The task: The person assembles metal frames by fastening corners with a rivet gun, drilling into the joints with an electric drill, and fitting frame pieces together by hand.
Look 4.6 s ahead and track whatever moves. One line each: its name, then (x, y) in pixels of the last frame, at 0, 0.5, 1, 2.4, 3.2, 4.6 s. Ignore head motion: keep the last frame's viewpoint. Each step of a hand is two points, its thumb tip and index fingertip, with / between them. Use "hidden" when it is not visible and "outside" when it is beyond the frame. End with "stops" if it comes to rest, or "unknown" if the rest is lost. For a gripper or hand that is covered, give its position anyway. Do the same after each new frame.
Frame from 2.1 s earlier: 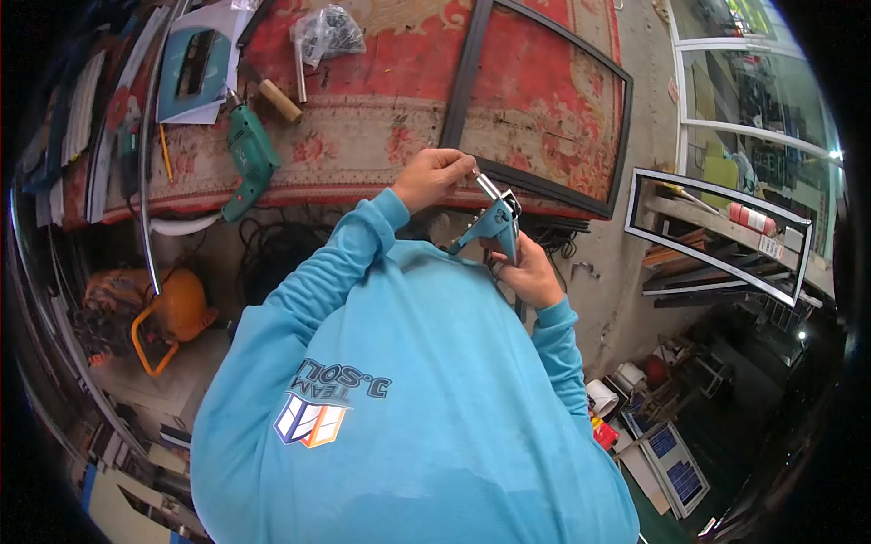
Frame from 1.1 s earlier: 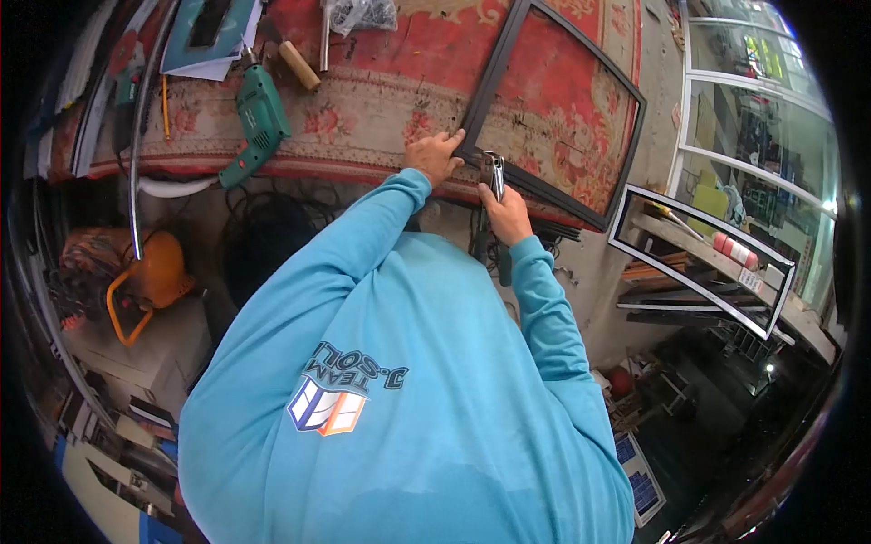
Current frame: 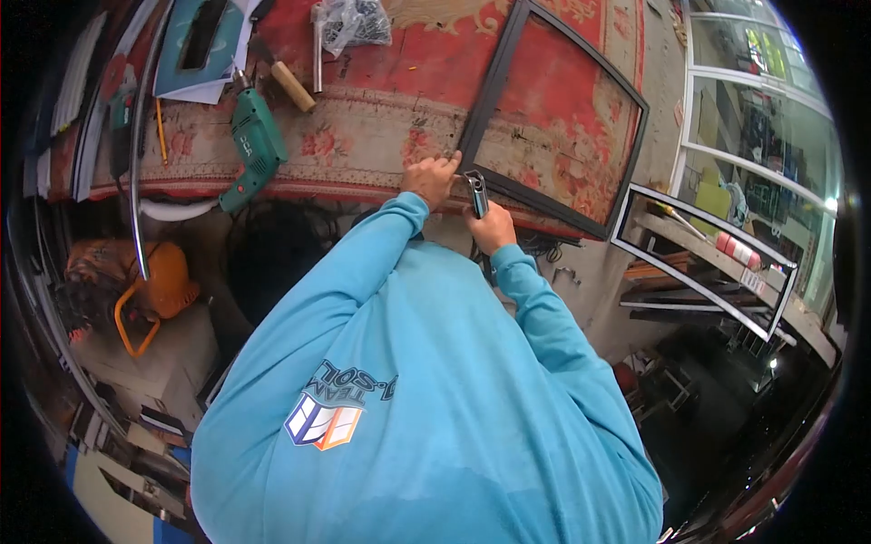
hand rivet gun: (479, 204) (478, 201) (487, 226) (477, 214) hidden (516, 230)
left hand: (455, 179)/(459, 155) (484, 182)/(481, 202) (468, 166)/(482, 196) (470, 161)/(487, 198) (455, 224)/(460, 213) (497, 168)/(498, 161)
right hand: (466, 208)/(477, 212) (467, 219)/(477, 215) (493, 266)/(501, 266) (460, 256)/(469, 250) (488, 322)/(495, 321) (508, 260)/(507, 240)

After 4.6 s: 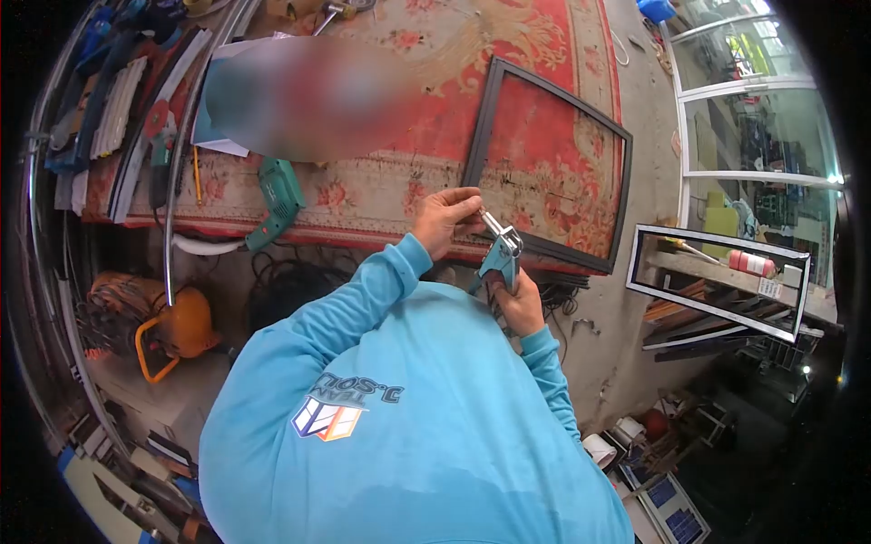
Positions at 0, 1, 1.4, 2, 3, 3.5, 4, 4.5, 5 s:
hand rivet gun: (502, 256) (496, 251) (482, 241) (476, 239) (478, 251) (478, 255) (483, 251) (474, 249) (461, 227)
left hand: (475, 199)/(477, 194) (465, 204)/(474, 208) (459, 231)/(453, 203) (459, 231)/(452, 208) (467, 208)/(479, 228) (463, 203)/(475, 225) (457, 201)/(478, 222) (448, 201)/(477, 223) (425, 175)/(445, 190)
right hand: (497, 285)/(494, 266) (482, 277)/(482, 259) (474, 244)/(482, 262) (469, 229)/(481, 252) (481, 286)/(493, 277) (472, 295)/(478, 293) (492, 288)/(493, 288) (464, 289)/(473, 282) (470, 284)/(482, 266)

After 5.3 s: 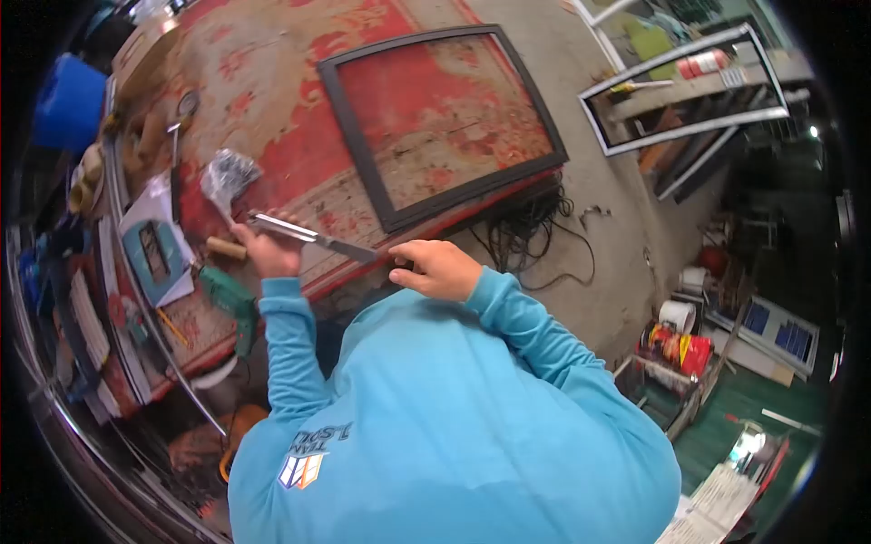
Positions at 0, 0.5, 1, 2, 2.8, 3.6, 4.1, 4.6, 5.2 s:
hand rivet gun: (310, 237) (281, 193) (289, 226) stops
black metal frame with blue film backing: (441, 122) (441, 122) (460, 138) (688, 318) (623, 359) (657, 225) (656, 151) (619, 107) (621, 106)
left hand: (232, 230)/(273, 211) (298, 196)/(280, 189) (330, 256)/(326, 248) (473, 219)/(469, 193) (467, 204)/(440, 176) (494, 187)/(461, 163) (570, 176)/(558, 174) (635, 242)/(630, 248) (647, 198)/(640, 203)
right hand: (397, 278)/(392, 253) (428, 258)/(430, 235) (469, 232)/(469, 206) (721, 373)/(707, 371) (614, 373)/(616, 371) (662, 255)/(663, 255) (666, 161)/(668, 161) (635, 123)/(632, 122) (639, 118)/(638, 117)

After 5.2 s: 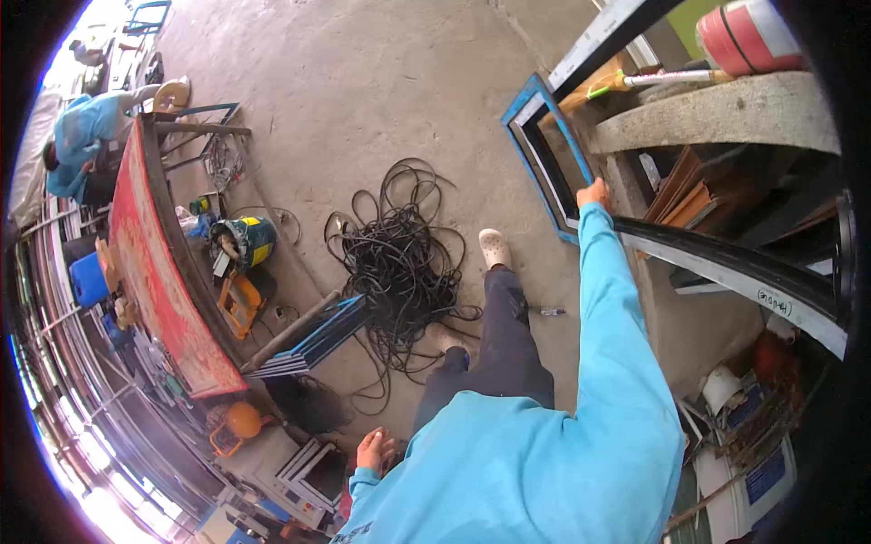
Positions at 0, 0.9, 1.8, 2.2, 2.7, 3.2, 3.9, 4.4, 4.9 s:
black metal frame with blue film backing: (550, 160) (541, 194) stops
black metal frame with blue film backing: hidden hidden hidden hidden hidden (280, 368) (274, 396) (179, 445) (163, 445)
left hand: (378, 433)/(382, 428) (391, 456)/(393, 445) outside outside (382, 526)/(388, 517) (335, 508)/(343, 505) (295, 482)/(301, 479) (204, 442)/(200, 437) (143, 464)/(142, 457)
right hand: (586, 189)/(596, 182) (518, 359)/(520, 351) (382, 440)/(383, 430) (412, 427)/(415, 416) (349, 405)/(344, 394) (307, 379)/(293, 365) (286, 403)/(287, 395) (177, 474)/(184, 470) (185, 423)/(189, 414)

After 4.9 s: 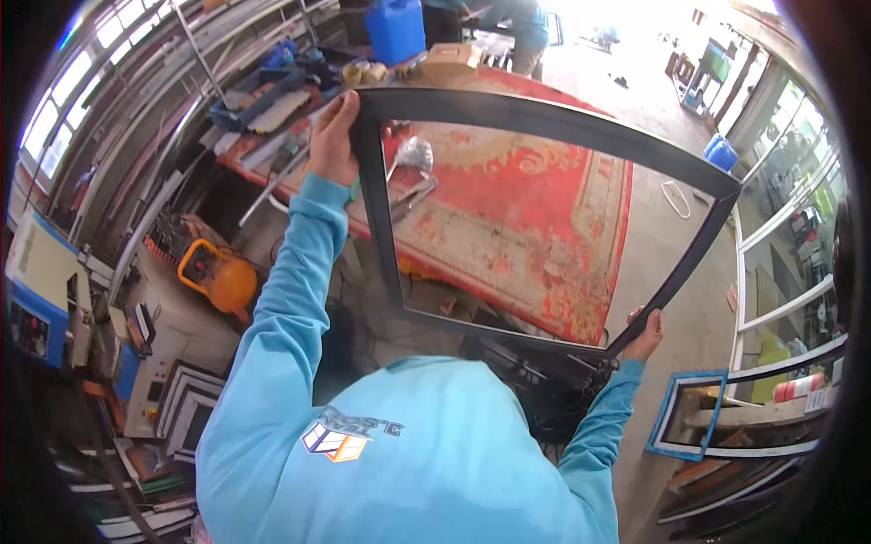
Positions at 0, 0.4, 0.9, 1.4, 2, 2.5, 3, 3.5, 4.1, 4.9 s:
black metal frame with blue film backing: (531, 224) (552, 184) (480, 173) (443, 165) (434, 166) (434, 176) (434, 174) (441, 170) (466, 168) (510, 130)
left hand: (349, 91)/(370, 97) (423, 67)/(436, 67) (411, 108)/(425, 105) (419, 120)/(432, 113) (418, 118)/(428, 117) (425, 119)/(433, 126) (433, 119)/(437, 119) (430, 112)/(437, 118) (434, 110)/(442, 110) (469, 146)/(473, 130)
right hand: (657, 310)/(644, 308) (657, 262)/(665, 262) (463, 124)/(463, 84) (429, 123)/(440, 118) (431, 129)/(446, 122) (413, 122)/(436, 112) (394, 128)/(419, 117) (405, 125)/(431, 119) (461, 122)/(481, 116) (516, 161)/(515, 149)

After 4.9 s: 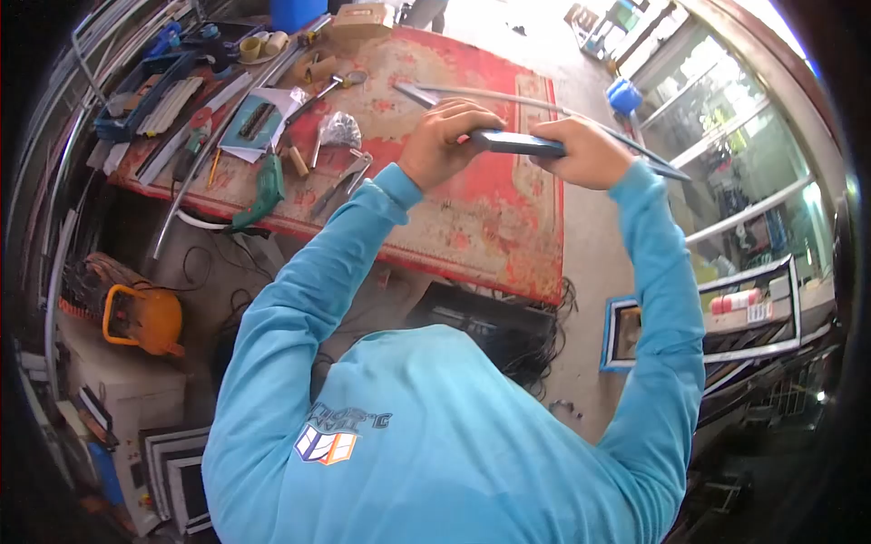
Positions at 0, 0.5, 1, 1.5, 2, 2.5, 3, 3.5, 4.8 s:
black metal frame with blue film backing: (538, 131) (530, 161) (547, 160) (557, 147) (635, 97) (590, 129) (529, 166) (475, 183) (463, 179)
left hand: (487, 144)/(498, 128) (475, 213)/(491, 197) (517, 217)/(539, 204) (532, 197)/(553, 190) (625, 97)/(634, 63) (567, 165)/(573, 175) (452, 196)/(434, 179) (421, 178)/(404, 150) (284, 178)/(258, 172)
right hand: (542, 164)/(537, 149) (522, 221)/(519, 210) (556, 225)/(555, 210) (570, 213)/(568, 192) (635, 148)/(643, 137) (586, 216)/(605, 185) (582, 221)/(578, 211) (488, 249)/(483, 254) (444, 289)/(444, 294)

